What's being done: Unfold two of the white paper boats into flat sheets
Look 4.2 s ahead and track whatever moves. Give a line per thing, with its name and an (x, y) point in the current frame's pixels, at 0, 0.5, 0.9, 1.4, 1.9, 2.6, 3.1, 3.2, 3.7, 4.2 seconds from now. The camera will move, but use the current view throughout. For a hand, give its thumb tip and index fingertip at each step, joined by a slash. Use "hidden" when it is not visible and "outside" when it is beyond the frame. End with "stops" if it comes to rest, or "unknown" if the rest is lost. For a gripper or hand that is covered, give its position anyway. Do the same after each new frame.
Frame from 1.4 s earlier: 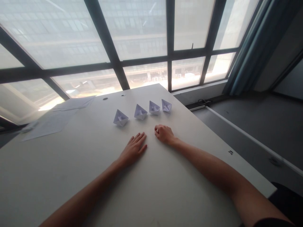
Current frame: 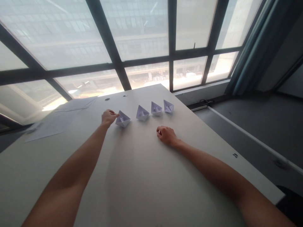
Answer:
white origami boat paper: (123, 120) (135, 128) (155, 137) (156, 140) (156, 140) (156, 141) (158, 143) (158, 143) (154, 145) (153, 143)
left hand: (120, 114)/(116, 115) (131, 124)/(131, 122) (152, 131)/(152, 128) (156, 133)/(155, 131) (154, 131)/(154, 131) (156, 130)/(152, 129) (157, 132)/(157, 130) (156, 131)/(157, 130) (154, 133)/(154, 133) (153, 132)/(153, 133)

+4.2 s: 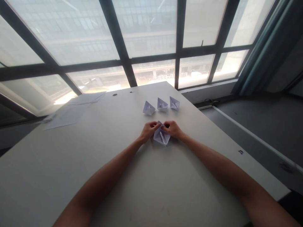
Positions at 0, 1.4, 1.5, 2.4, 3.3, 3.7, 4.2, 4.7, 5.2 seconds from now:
white origami boat paper: (161, 134) (161, 133) (162, 132) (158, 130) (163, 121) (161, 122) (161, 123) (162, 130) (157, 131)
left hand: (162, 125)/(162, 126) (161, 127)/(160, 123) (160, 126)/(159, 121) (156, 120)/(156, 121) (157, 128)/(157, 128) (154, 130)/(154, 131) (151, 126)/(151, 127) (152, 123)/(155, 123) (158, 127)/(156, 118)
right hand: (161, 127)/(163, 130) (162, 125)/(165, 128) (162, 125)/(165, 128) (161, 124)/(160, 119) (167, 119)/(167, 114) (164, 122)/(164, 115) (168, 117)/(169, 115) (164, 121)/(165, 118) (159, 124)/(155, 123)

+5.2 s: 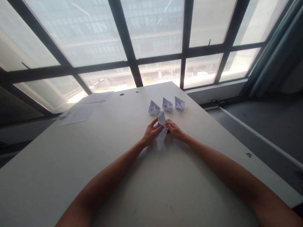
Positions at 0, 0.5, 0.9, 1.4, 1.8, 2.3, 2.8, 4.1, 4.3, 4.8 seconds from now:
white origami boat paper: (162, 129) (162, 130) (164, 130) (164, 132) (162, 134) (163, 132) (162, 131) (163, 131) (163, 131) (165, 135)
left hand: (163, 126)/(162, 117) (162, 124)/(158, 116) (157, 122)/(159, 119) (157, 122)/(155, 120) (161, 126)/(159, 123) (156, 123)/(155, 124) unknown
right hand: (165, 122)/(160, 121) (162, 126)/(165, 125) (163, 124)/(166, 118) (169, 122)/(170, 123) (166, 126)/(167, 127) (169, 122)/(170, 126) (170, 121)/(171, 124) (171, 120)/(172, 123) (171, 120)/(172, 123) (169, 122)/(170, 123)

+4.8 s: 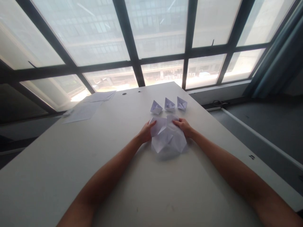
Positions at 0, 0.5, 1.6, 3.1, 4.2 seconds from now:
white origami boat paper: (168, 135) (164, 131) (160, 140) (148, 150) (141, 150)
left hand: (157, 122)/(159, 121) (152, 121)/(150, 121) (153, 155)/(151, 136) (155, 133)/(154, 125) (135, 125)/(133, 118)
right hand: (172, 122)/(172, 123) (174, 119)/(173, 121) (171, 123)/(172, 125) (145, 163)/(151, 146) (150, 148)/(149, 140)

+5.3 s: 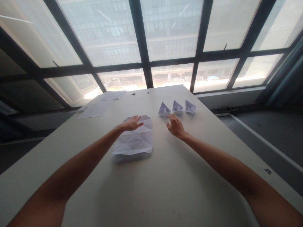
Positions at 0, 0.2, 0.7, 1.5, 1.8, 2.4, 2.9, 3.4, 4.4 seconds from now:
white origami boat paper: (134, 137) (125, 135) stops
white origami boat paper: (164, 110) (163, 110) (158, 119) (164, 130) (165, 131) (168, 127) (165, 128) (163, 132) (168, 124)
left hand: (144, 123)/(142, 116) (153, 119)/(150, 114) (155, 115)/(152, 111) (165, 123)/(164, 123) (162, 121)/(163, 123) (170, 128)/(165, 118) (161, 119)/(164, 124) (159, 119)/(159, 126) (154, 112)/(154, 118)
right hand: (168, 123)/(166, 117) (165, 116)/(165, 110) (161, 127)/(159, 126) (167, 122)/(166, 128) (168, 122)/(166, 126) (172, 121)/(169, 123) (170, 120)/(167, 120) (163, 127)/(165, 126) (179, 115)/(175, 118)

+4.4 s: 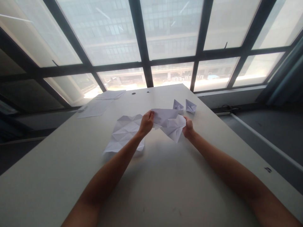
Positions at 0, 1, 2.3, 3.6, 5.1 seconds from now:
white origami boat paper: (169, 123) (161, 123) (160, 114) (136, 132) (137, 136)
left hand: (155, 111)/(155, 117) (147, 117)/(148, 120) (138, 119)/(139, 117) (136, 134)/(139, 126) unknown

